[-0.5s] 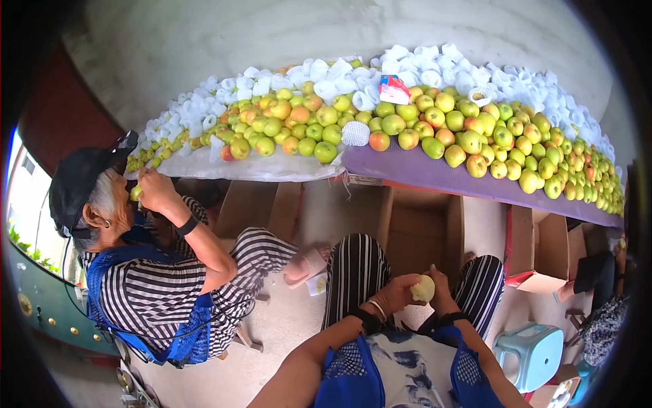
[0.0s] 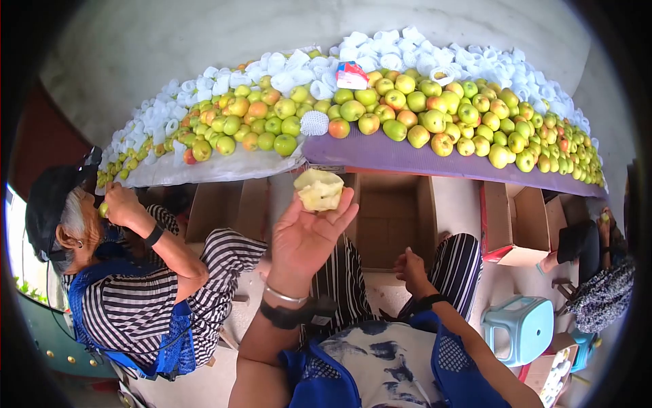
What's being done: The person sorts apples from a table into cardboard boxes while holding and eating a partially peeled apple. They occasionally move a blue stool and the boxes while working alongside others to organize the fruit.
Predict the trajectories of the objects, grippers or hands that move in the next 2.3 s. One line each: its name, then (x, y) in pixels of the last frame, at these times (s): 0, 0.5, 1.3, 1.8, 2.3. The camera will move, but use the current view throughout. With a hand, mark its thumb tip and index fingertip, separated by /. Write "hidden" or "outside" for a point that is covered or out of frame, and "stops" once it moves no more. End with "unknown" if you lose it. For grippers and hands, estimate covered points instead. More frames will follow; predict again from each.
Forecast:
partially eaten apple: (319, 190) (357, 204) (408, 289) (453, 375) (415, 249)
left hand: (293, 193)/(316, 176) (338, 219)/(353, 186) outside/(465, 381) outside/(470, 341) (399, 264)/(418, 213)

